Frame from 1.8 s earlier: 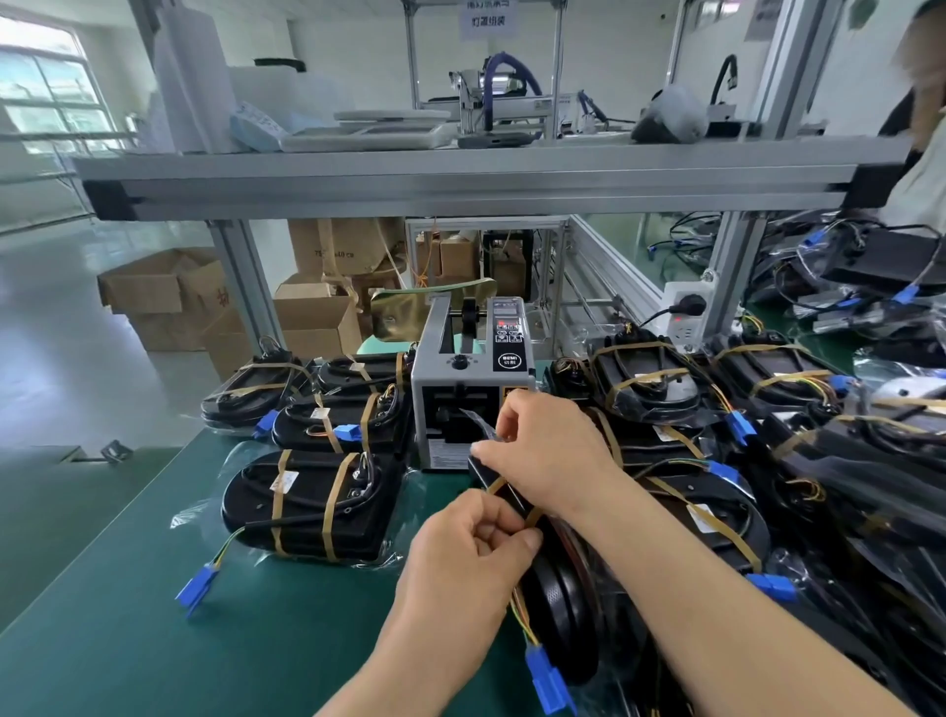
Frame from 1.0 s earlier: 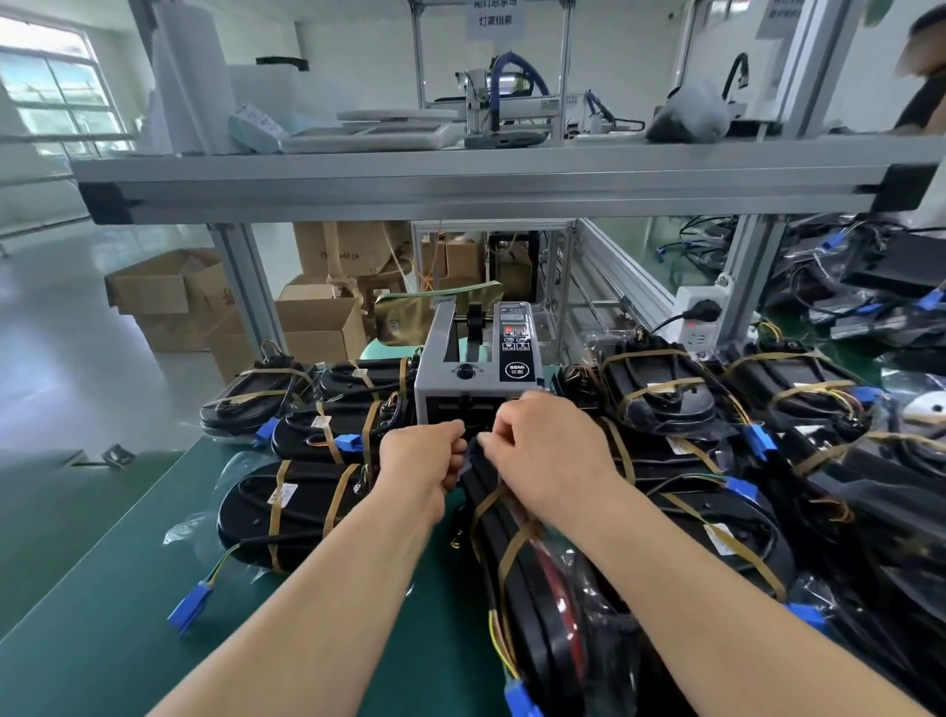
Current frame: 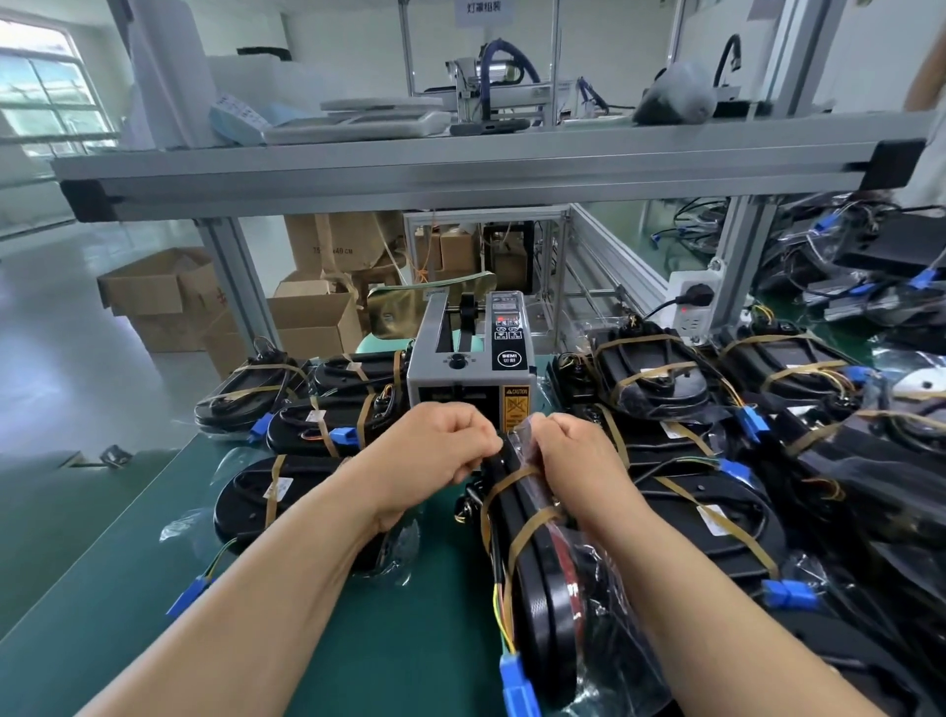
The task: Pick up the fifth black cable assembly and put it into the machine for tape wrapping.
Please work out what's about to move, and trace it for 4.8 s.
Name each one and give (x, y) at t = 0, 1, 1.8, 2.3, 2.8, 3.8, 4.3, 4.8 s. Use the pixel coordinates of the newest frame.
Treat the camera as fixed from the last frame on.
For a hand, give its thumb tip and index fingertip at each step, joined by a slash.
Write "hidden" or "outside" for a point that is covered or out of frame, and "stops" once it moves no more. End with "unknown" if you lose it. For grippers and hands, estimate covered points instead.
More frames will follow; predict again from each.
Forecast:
black cable assembly with rubber bands and blue connector: (532, 569) (530, 569) (522, 574) (554, 631) (562, 670) (574, 545) (560, 568) (538, 589)
left hand: (496, 442)/(494, 455) (498, 434)/(483, 451) (515, 458)/(498, 450) (503, 490)/(507, 465) (440, 540)/(490, 509) (453, 413)/(446, 414) (544, 466)/(528, 493) (545, 489)/(526, 504)
right hand: (539, 421)/(530, 457) (534, 424)/(523, 457) (522, 423)/(517, 461) (471, 447)/(475, 477) (530, 578)/(503, 540) (580, 539)/(603, 472) (616, 510)/(550, 461) (591, 519)/(527, 499)

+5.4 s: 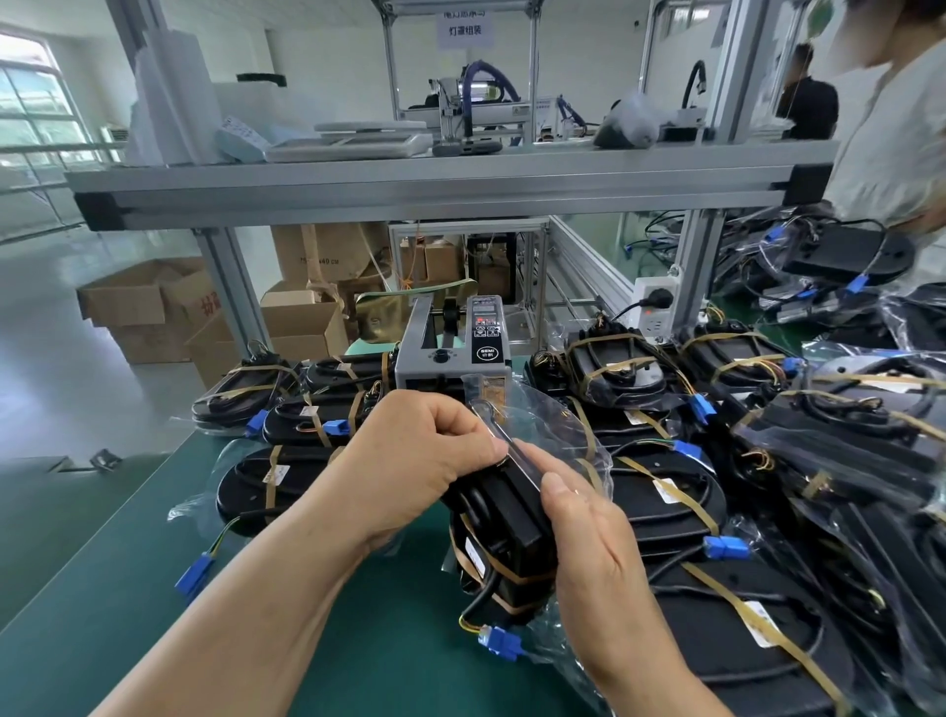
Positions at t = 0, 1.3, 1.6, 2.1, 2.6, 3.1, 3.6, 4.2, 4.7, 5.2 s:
black cable assembly with rubber bands and blue connector: (506, 525) (511, 518) (508, 516) (474, 516) (475, 529) (463, 516) (474, 521) (471, 525) (491, 554) (492, 559)
left hand: (506, 445)/(495, 457) (474, 429)/(466, 412) (503, 556)/(501, 463) (476, 544)/(495, 445) (485, 558)/(505, 460) (432, 411)/(445, 403) (437, 402)/(435, 411) (447, 396)/(453, 408) (519, 496)/(514, 514) (511, 501)/(498, 518)
right hand: (547, 478)/(498, 443) (573, 475)/(511, 446) (575, 484)/(516, 448) (526, 467)/(523, 426) (560, 458)/(541, 470) (539, 484)/(540, 476) (539, 490)/(540, 497) (536, 495)/(537, 506) (529, 493)/(529, 508) (530, 500)/(530, 518)

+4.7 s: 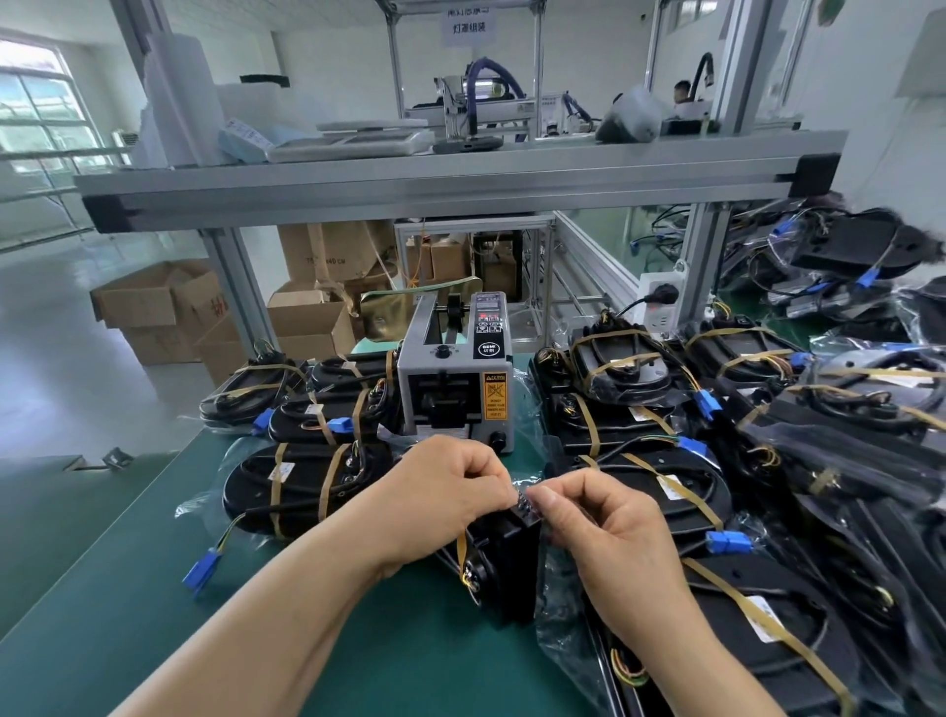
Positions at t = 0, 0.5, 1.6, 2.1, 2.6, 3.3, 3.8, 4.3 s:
black cable assembly with rubber bands and blue connector: (491, 550) (492, 555) (492, 557) (494, 562) (495, 565) (487, 525) (496, 532) (515, 514)
left hand: (519, 492)/(514, 510) (512, 497)/(499, 515) (507, 498)/(498, 515) (511, 506)/(503, 515) (524, 497)/(488, 508) (485, 504)/(480, 515) (437, 432)/(441, 444) (446, 399)/(445, 401)
right hand: (529, 490)/(530, 504) (531, 496)/(531, 514) (526, 497)/(528, 511) (526, 499)/(527, 512) (523, 500)/(524, 513) (487, 455)/(500, 455) (460, 425)/(471, 436) (518, 422)/(527, 443)

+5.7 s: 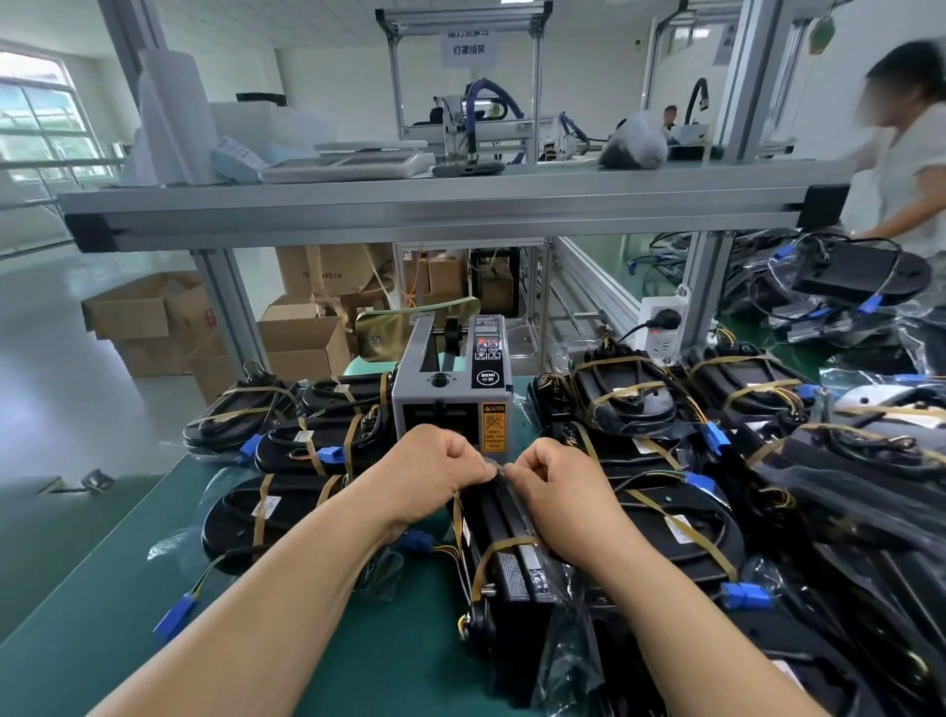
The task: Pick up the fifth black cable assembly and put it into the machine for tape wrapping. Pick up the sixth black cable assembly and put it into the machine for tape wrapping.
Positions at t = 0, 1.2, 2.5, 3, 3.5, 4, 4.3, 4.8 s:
black cable assembly with rubber bands and blue connector: (506, 577) (509, 580) (107, 526) (157, 512) (170, 523) (154, 521) stops
black cable assembly with rubber bands and blue connector: (677, 529) (677, 529) (677, 529) (677, 529) (677, 529) (677, 529) (677, 529) (643, 557)
left hand: (494, 465)/(485, 482) (478, 468)/(470, 475) (57, 511)/(77, 496) (132, 487)/(144, 490) (142, 487)/(127, 480) (549, 466)/(535, 439) (612, 491)/(559, 489) (626, 543)/(574, 490)
right hand: (503, 456)/(514, 480) (496, 463)/(507, 482) (221, 466)/(272, 420) (356, 476)/(341, 479) (220, 508)/(196, 515) (581, 457)/(580, 425) (651, 573)/(671, 505) (651, 581)/(653, 526)

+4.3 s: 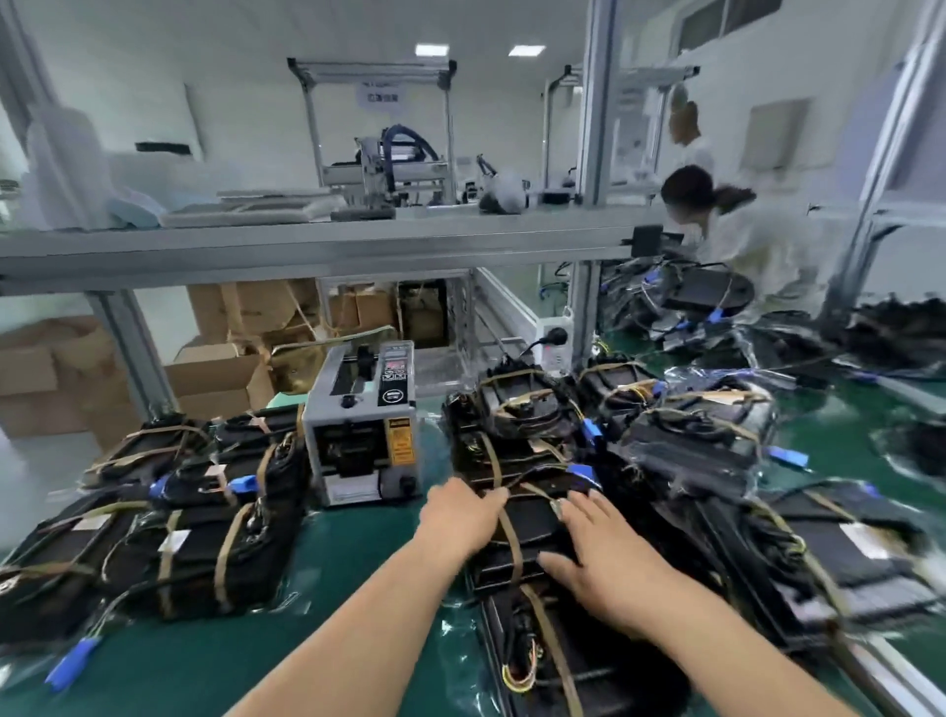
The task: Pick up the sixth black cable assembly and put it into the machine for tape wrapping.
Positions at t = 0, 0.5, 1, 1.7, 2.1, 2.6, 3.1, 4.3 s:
black cable assembly with rubber bands and blue connector: (525, 529) (520, 532) (412, 534) (375, 589) (386, 584) (391, 583) (437, 555) (409, 574)
left hand: (504, 483)/(464, 490) (513, 524)/(475, 488) (369, 562)/(349, 532) (333, 503)/(346, 472) (351, 508)/(356, 479) (337, 428)/(348, 435) (335, 454)/(342, 460) (404, 461)/(396, 476)
right hand: (535, 547)/(554, 490) (533, 553)/(538, 508) (412, 523)/(447, 464) (336, 556)/(336, 491) (346, 551)/(349, 489) (356, 550)/(367, 490) (410, 489)/(431, 450) (367, 530)/(386, 474)

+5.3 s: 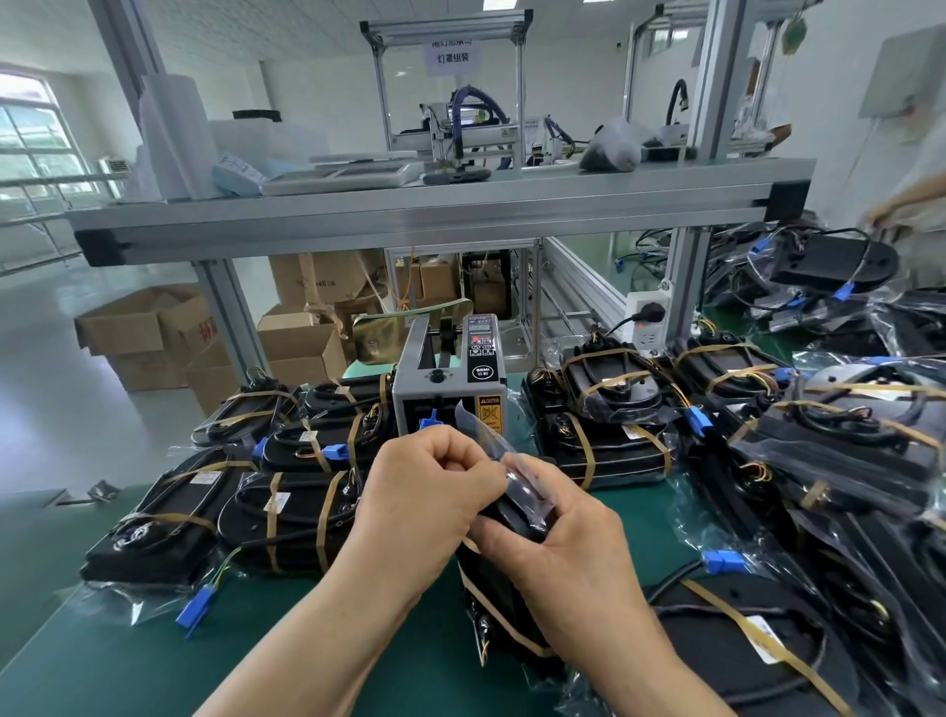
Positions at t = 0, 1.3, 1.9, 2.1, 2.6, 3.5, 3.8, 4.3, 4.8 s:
black cable assembly with rubber bands and blue connector: (510, 569) (495, 548) (515, 548) (521, 507) (522, 511) (512, 531) (513, 537) stops
left hand: (508, 471)/(500, 471) (479, 533)/(478, 483) (514, 564)/(497, 461) (501, 516)/(484, 446) (435, 423)/(440, 426) (515, 495)/(508, 509) (528, 504)/(508, 520) stops
right hand: (459, 529)/(476, 468) (539, 511)/(516, 455) (561, 500)/(527, 514) (599, 494)/(558, 501) (599, 506)/(557, 499) (583, 528)/(542, 517) stops

